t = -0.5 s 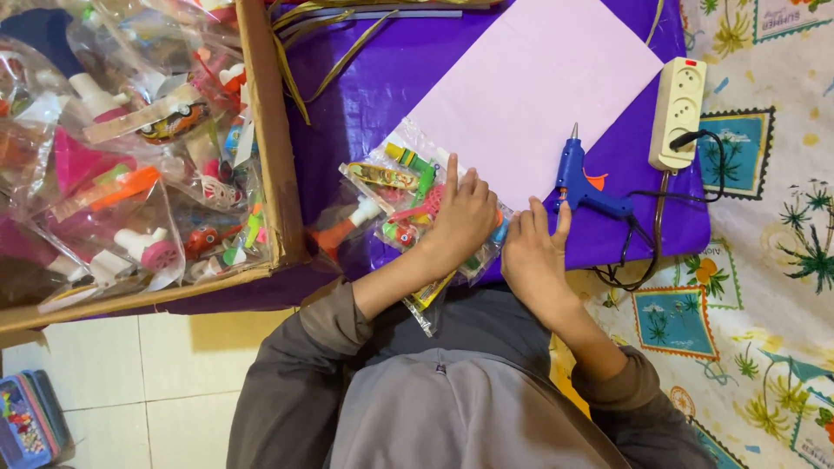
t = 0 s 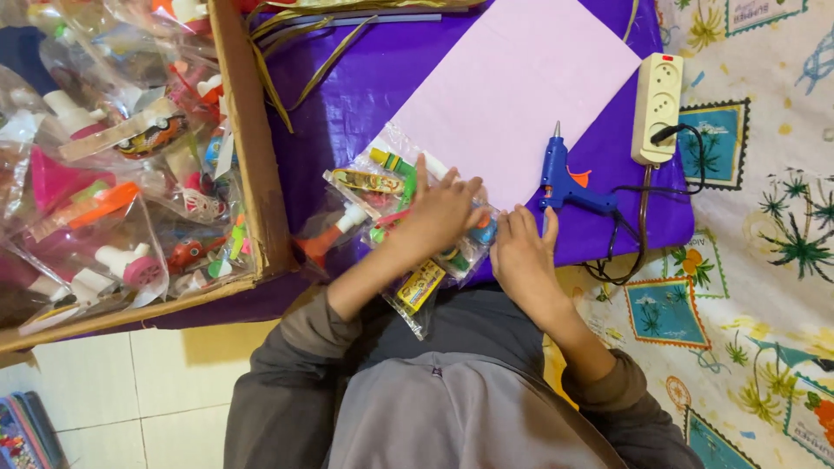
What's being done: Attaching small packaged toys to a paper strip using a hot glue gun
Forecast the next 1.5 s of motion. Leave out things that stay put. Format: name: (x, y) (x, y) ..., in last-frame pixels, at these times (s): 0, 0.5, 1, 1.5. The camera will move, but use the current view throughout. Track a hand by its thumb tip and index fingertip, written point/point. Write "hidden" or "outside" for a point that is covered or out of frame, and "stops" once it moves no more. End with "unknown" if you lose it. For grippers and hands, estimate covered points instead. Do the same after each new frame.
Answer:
left hand: (488, 210)/(478, 184) (358, 236)/(356, 213) (125, 316)/(166, 285) (136, 345)/(180, 295)
right hand: (502, 243)/(501, 218) (502, 230)/(497, 211) (312, 207)/(283, 211) (212, 247)/(209, 240)

